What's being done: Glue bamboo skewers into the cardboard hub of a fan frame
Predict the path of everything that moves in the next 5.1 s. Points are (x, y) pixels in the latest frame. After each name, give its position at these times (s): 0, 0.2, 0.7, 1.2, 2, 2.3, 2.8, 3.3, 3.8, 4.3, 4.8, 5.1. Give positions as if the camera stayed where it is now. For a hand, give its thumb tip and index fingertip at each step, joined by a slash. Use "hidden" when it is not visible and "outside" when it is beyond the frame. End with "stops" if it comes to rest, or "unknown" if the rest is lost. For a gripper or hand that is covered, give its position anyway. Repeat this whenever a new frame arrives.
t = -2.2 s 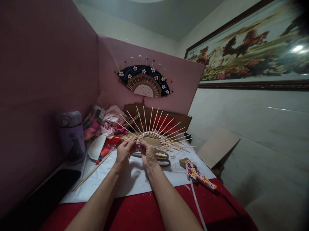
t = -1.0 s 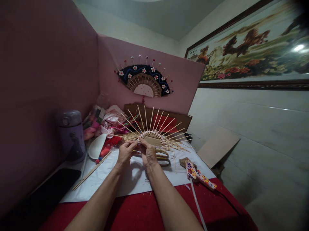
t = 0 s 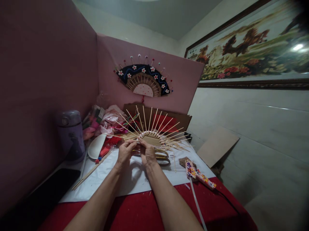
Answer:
bamboo skewer fan frame with cardboard hub: (151, 135) (151, 135) (151, 134) (149, 134) (142, 135) (143, 135) (143, 136) (144, 136) (143, 136) (138, 132) stops
left hand: (138, 142)/(137, 143) (138, 142)/(137, 143) (138, 141)/(138, 144) (143, 144)/(143, 145) (137, 140)/(138, 144) (136, 141)/(138, 144) (140, 142)/(140, 144) (138, 141)/(137, 144) (137, 142)/(136, 143) (133, 139)/(130, 139) (130, 138)/(129, 138) (130, 137)/(128, 138)
right hand: (140, 138)/(139, 140) (140, 138)/(140, 138) (143, 136)/(140, 138) (144, 136)/(136, 141) (142, 138)/(138, 141) (142, 139)/(139, 141) (143, 139)/(141, 139) (142, 139)/(141, 138) (141, 140)/(141, 138) (144, 139)/(144, 139) (148, 137)/(147, 141) (148, 137)/(146, 140)

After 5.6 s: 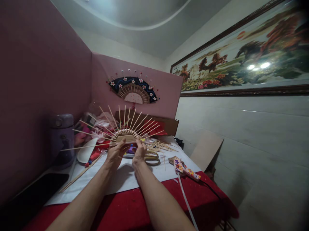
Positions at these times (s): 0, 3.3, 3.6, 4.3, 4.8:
bamboo skewer fan frame with cardboard hub: (126, 133) (132, 127) (130, 134) (128, 138) (125, 142)
left hand: (126, 140)/(125, 139) (134, 135)/(134, 134) (131, 142)/(131, 141) (129, 145)/(132, 145) (127, 144)/(128, 147)
right hand: (138, 137)/(136, 140) (141, 145)/(142, 148) (136, 147)/(137, 147) (132, 151)/(132, 151) (130, 157)/(128, 159)

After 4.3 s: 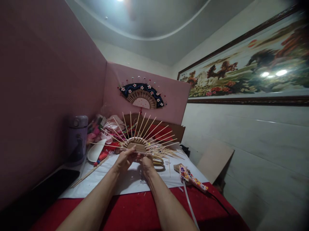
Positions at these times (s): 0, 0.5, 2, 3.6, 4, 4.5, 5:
bamboo skewer fan frame with cardboard hub: (136, 141) (132, 144) (134, 144) hidden (135, 149) stops
right hand: (138, 154)/(138, 154) (136, 159)/(134, 162) (143, 149)/(142, 152) (147, 146)/(147, 149) (146, 148)/(149, 147) (143, 148)/(146, 148) (142, 149)/(145, 149)

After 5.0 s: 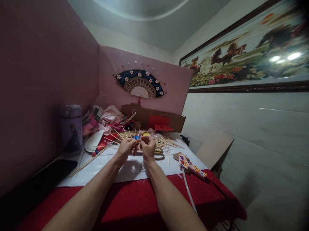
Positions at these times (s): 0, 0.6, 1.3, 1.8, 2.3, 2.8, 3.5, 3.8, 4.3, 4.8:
right hand: (140, 139)/(143, 138) (145, 137)/(147, 138) (139, 138)/(143, 138) (144, 138)/(146, 138) (142, 137)/(143, 138) (144, 136)/(143, 137) (143, 135)/(141, 140) (143, 135)/(141, 141) (137, 139)/(135, 142) (145, 135)/(138, 138)

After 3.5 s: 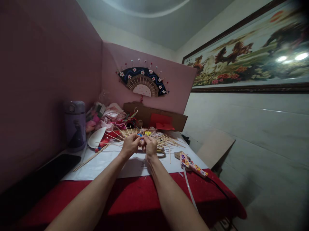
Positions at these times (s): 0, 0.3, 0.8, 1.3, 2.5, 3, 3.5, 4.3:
right hand: (146, 133)/(143, 138) (146, 133)/(143, 139) (140, 137)/(137, 140) (147, 133)/(140, 136) (145, 134)/(145, 138) (145, 134)/(145, 140) (142, 135)/(142, 141) (148, 133)/(148, 139)

